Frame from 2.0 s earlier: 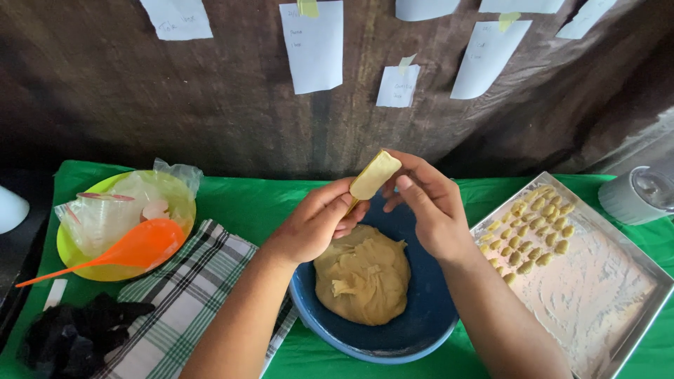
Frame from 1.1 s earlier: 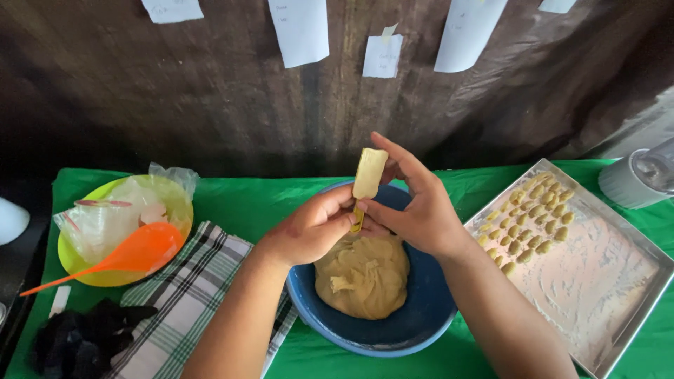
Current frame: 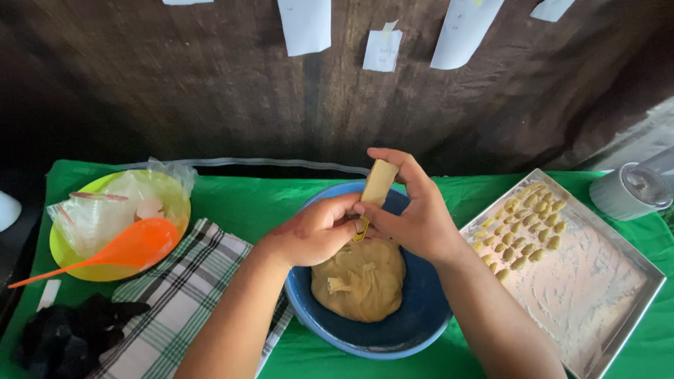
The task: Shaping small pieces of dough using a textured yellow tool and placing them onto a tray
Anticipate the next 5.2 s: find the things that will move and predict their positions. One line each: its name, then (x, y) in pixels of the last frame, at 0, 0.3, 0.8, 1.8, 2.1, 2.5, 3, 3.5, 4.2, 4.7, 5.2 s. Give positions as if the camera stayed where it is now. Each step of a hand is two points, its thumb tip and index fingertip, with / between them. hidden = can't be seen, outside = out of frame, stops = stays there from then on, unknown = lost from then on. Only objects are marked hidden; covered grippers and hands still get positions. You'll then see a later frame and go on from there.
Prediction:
left hand: (368, 228)/(380, 226) (364, 227)/(382, 225) (364, 216)/(381, 206) (357, 215)/(379, 202) (366, 222)/(384, 209) (365, 220)/(383, 211) (360, 218)/(381, 212) (361, 218)/(382, 213) (359, 215)/(380, 203) (359, 219)/(382, 205) (360, 221)/(382, 210)
right hand: (361, 210)/(373, 150) (355, 216)/(369, 153) (357, 212)/(375, 137) (364, 198)/(373, 140) (359, 209)/(373, 145) (360, 203)/(371, 152) (362, 202)/(369, 152) (363, 202)/(369, 151) (367, 197)/(373, 148) (370, 192)/(374, 152) (375, 184)/(376, 160)

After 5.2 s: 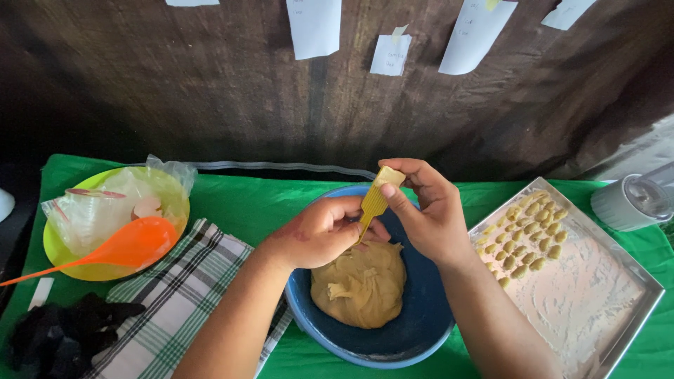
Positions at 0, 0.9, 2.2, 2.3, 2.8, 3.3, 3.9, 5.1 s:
small dough piece: (390, 177) (393, 178) (399, 173) (400, 171) (401, 166) (440, 158) hidden hidden
right hand: (381, 189)/(382, 164) (378, 190)/(386, 163) (393, 179)/(404, 157) (398, 178)/(404, 161) (397, 174)/(394, 161) (455, 157)/(444, 141) (596, 217)/(592, 214) (565, 217)/(572, 215)

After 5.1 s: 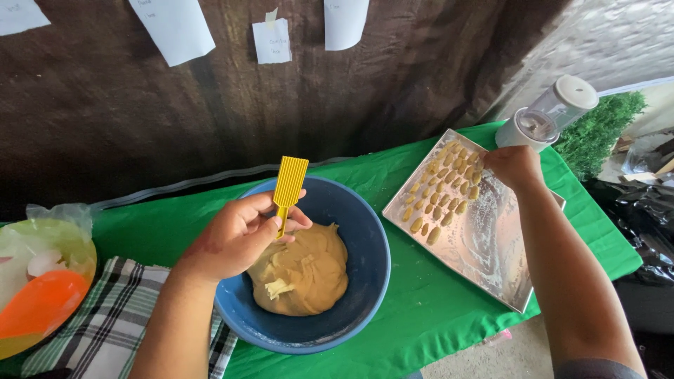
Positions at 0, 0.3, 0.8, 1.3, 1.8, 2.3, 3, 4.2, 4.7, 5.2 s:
yellow ridged paddle tool: (289, 188) (289, 188) (277, 175) (241, 178) (262, 208) (260, 202) (262, 206) stops
left hand: (280, 219)/(303, 209) (280, 218)/(303, 207) (277, 200)/(286, 185) (229, 196)/(236, 201) (231, 217)/(247, 217) (210, 183)/(222, 158) unknown
right hand: (481, 160)/(486, 156) (486, 154)/(493, 156) (394, 169)/(388, 163) (302, 222)/(304, 223) (282, 205)/(265, 196) (280, 198)/(272, 190) (283, 201)/(275, 192) (284, 200)/(277, 192) (284, 202)/(277, 194) (279, 199)/(275, 193)

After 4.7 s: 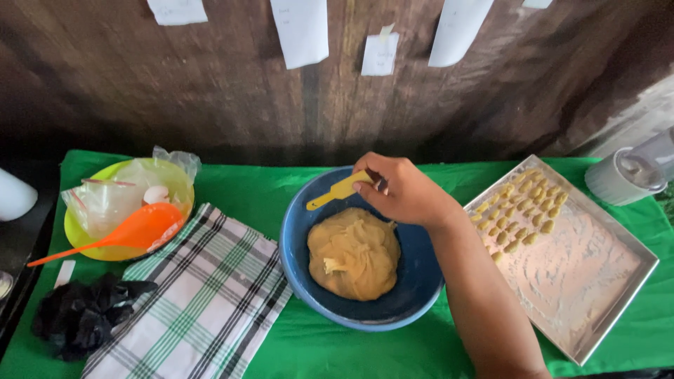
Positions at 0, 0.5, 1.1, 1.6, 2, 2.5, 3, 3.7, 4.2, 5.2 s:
yellow ridged paddle tool: (342, 189) (341, 187) (336, 172) (337, 167) (336, 167) stops
right hand: (360, 185)/(355, 177) (357, 181)/(353, 176) (371, 176)/(373, 185) (345, 251)/(340, 254) (340, 251)/(338, 253) (344, 255)/(337, 252) (348, 249)/(342, 244) (343, 234)/(337, 235) (348, 244)/(349, 237) (339, 248)/(328, 229)

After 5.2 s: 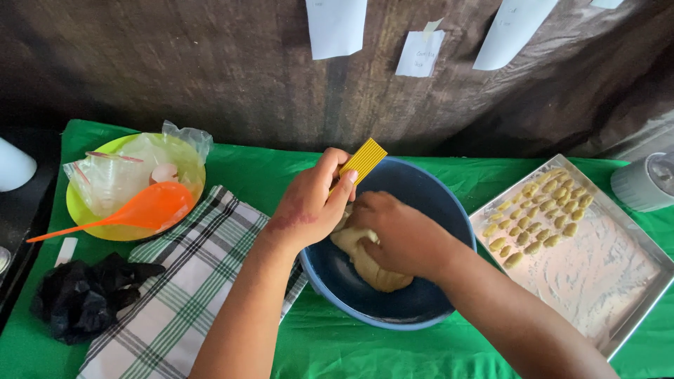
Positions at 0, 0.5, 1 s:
right hand: (357, 245)/(345, 224) (337, 267)/(325, 231) (371, 246)/(366, 211)

